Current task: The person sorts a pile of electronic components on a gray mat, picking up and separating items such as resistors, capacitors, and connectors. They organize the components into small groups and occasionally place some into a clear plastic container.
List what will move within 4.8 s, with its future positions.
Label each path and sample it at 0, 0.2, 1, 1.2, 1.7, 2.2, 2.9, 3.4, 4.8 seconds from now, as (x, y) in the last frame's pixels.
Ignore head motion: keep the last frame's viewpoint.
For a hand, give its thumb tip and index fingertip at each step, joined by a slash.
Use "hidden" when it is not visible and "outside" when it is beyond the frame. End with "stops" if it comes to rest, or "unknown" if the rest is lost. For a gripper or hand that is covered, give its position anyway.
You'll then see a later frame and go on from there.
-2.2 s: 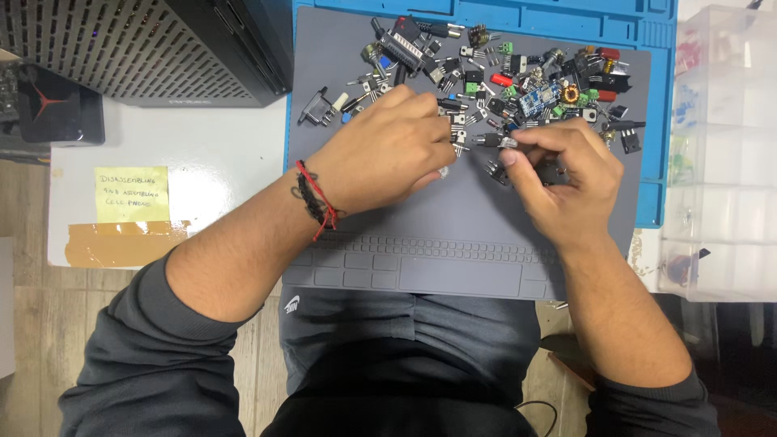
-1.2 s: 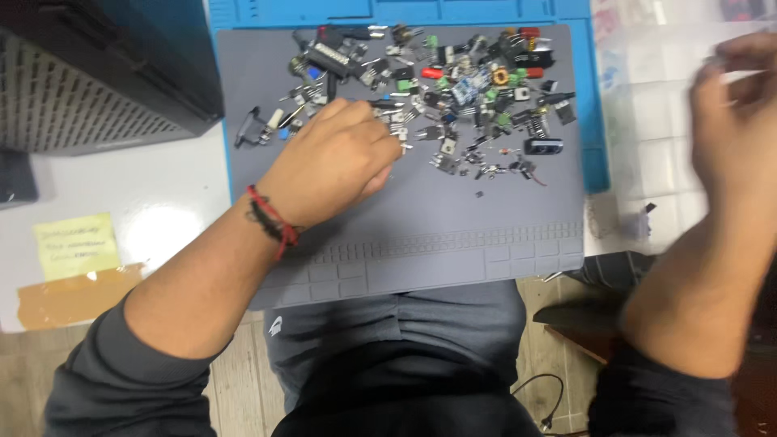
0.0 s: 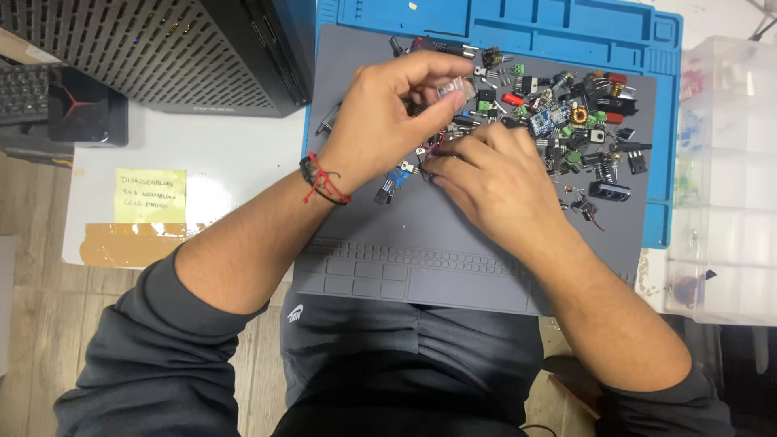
bunch of clear plastic network plugs: (455, 90) (459, 80) (461, 111) (473, 123) hidden hidden hidden hidden (481, 148)
left hand: (461, 95)/(471, 74) (462, 84)/(474, 57) (475, 122)/(484, 107) (483, 135)/(500, 107) (480, 143)/(497, 120) (483, 138)/(491, 128) (486, 152)/(494, 144) (492, 159)/(507, 149) (492, 161)/(503, 141)
right hand: (433, 173)/(430, 165) (432, 177)/(436, 178) (503, 135)/(499, 116) (506, 133)/(504, 115) (499, 135)/(487, 124) (526, 135)/(524, 131) outside (494, 166)/(507, 151) (502, 164)/(506, 152)

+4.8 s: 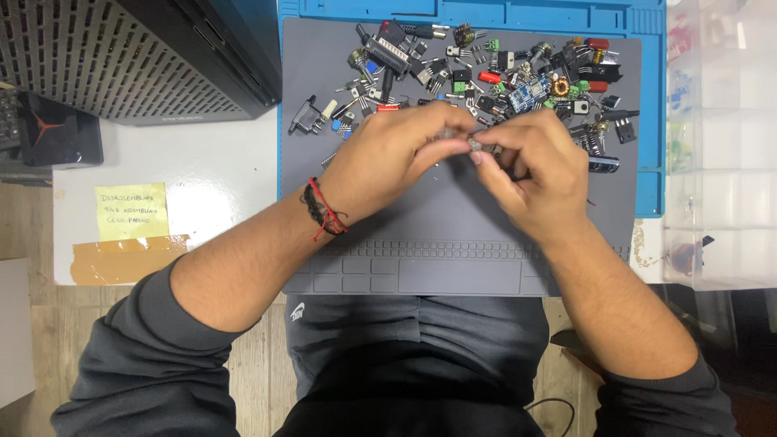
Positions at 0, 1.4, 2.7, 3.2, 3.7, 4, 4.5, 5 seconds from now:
bunch of clear plastic network plugs: (450, 134) (452, 149) hidden (458, 169) (460, 142) hidden hidden hidden
left hand: (464, 146)/(472, 124) (451, 152)/(451, 145) (439, 142)/(445, 119) (474, 196)/(463, 156) (465, 158)/(480, 126) (466, 158)/(479, 116) (475, 180)/(490, 112) (471, 167)/(483, 131)
right hand: (477, 147)/(479, 135) outside outside (629, 145)/(650, 104) (483, 175)/(495, 140) (460, 162)/(467, 136) (577, 145)/(570, 118) outside

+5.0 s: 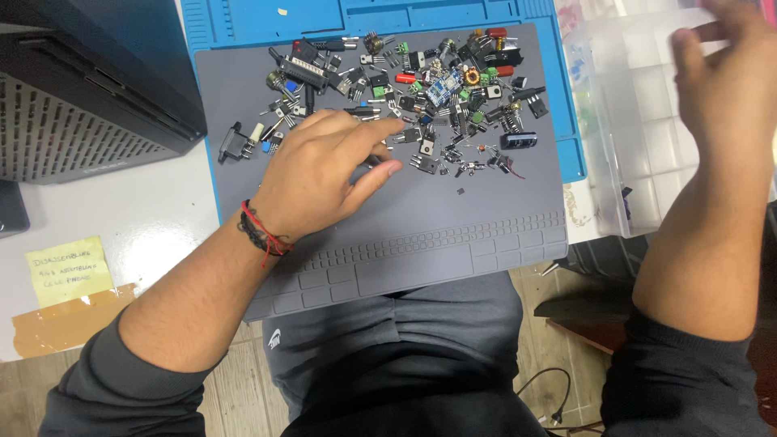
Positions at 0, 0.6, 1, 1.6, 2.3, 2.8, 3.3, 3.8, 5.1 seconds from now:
left hand: (395, 163)/(397, 128) (301, 79)/(296, 36) (165, 82)/(283, 39) (84, 170)/(261, 110) (333, 96)/(332, 92) (365, 153)/(355, 144) (354, 120)/(347, 137) (356, 124)/(352, 136) (371, 117)/(375, 113)
right hand: (689, 34)/(696, 5) (499, 30)/(503, 17) (424, 74)/(422, 58) (406, 104)/(405, 96) (379, 151)/(383, 139) (402, 113)/(403, 106) (418, 86)/(415, 67) (411, 96)/(407, 77) (378, 109)/(380, 103)

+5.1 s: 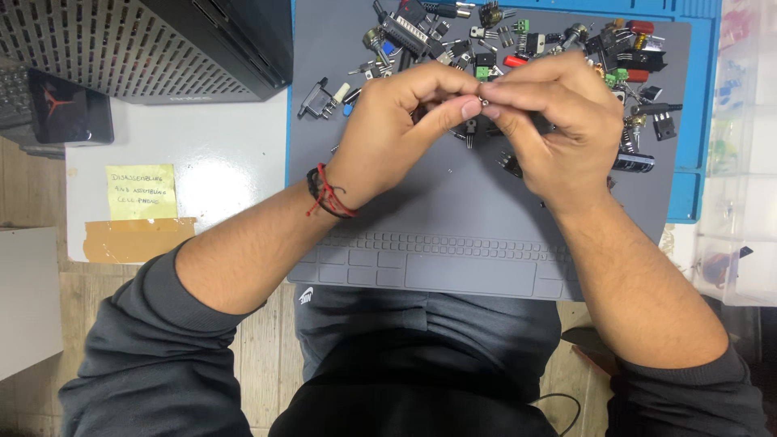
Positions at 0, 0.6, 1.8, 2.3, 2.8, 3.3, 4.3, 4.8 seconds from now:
small glass fuse: (484, 103) hidden (445, 58) (441, 57) hidden hidden hidden hidden
left hand: (475, 104)/(480, 99) (477, 108)/(489, 97) (442, 57)/(445, 59) (436, 59)/(435, 53) (436, 144)/(423, 136) (445, 149)/(431, 144) (437, 176)/(428, 144) (417, 56)/(447, 33)
right hand: (484, 95)/(489, 89) (480, 96)/(480, 94) (484, 84)/(478, 93) (475, 94)/(472, 90) (467, 139)/(475, 138) (480, 123)/(499, 109) (607, 49)/(600, 46) (550, 70)/(540, 54)

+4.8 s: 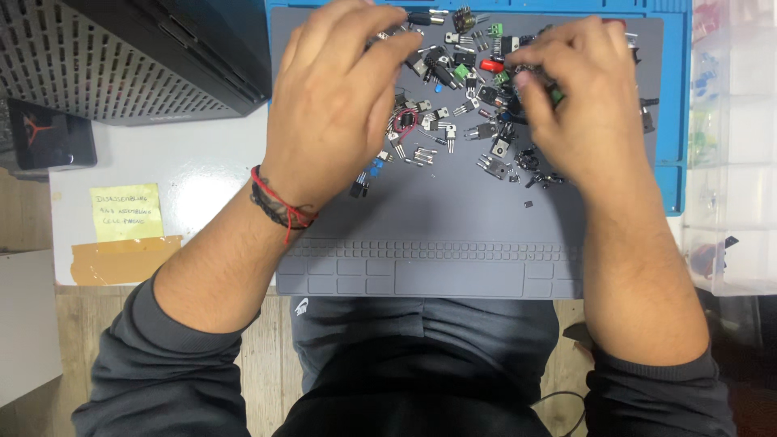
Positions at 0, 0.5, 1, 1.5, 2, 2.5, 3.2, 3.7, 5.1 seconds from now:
left hand: (388, 66)/(415, 42) (389, 82)/(408, 58) (407, 170)/(401, 139) (405, 131)/(400, 137) (417, 148)/(401, 146) (384, 97)/(408, 90) (426, 165)/(412, 140) (427, 169)/(434, 136) (425, 171)/(413, 140)
right hand: (524, 72)/(513, 57) (477, 75)/(487, 67) (445, 152)/(453, 149) (447, 146)/(459, 132) (494, 58)/(494, 41) (482, 43)/(495, 36) (490, 45)/(501, 51) (454, 186)/(461, 181) (457, 164)/(460, 143)

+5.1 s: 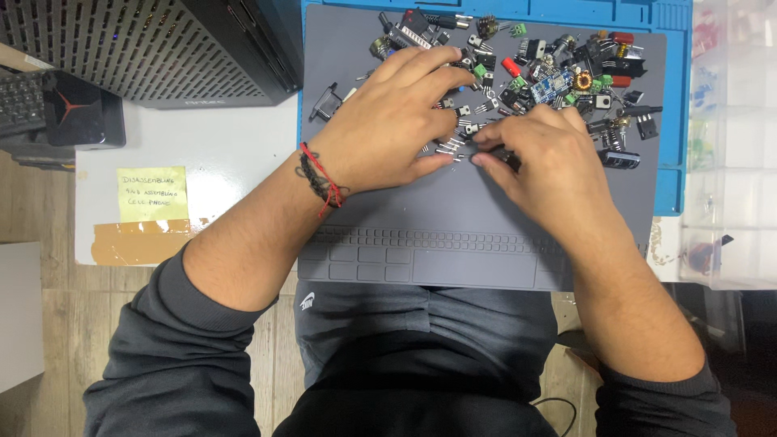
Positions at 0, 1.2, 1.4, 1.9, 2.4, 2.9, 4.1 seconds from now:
black multi-pin connector with white strip: (410, 38) (413, 45) (413, 46) (405, 43) hidden hidden (369, 34)
left hand: (449, 165)/(439, 135) (402, 56)/(423, 42) (377, 53)/(409, 10) (360, 29)/outside (398, 61)/(428, 19) (376, 48)/(370, 68) (453, 161)/(438, 147)
right hand: (478, 160)/(482, 140) (504, 24)/(494, 10) (478, 22)/(491, 30) (480, 35)/(470, 26) (485, 37)/(495, 51) (465, 41)/(471, 42) (493, 143)/(496, 127)

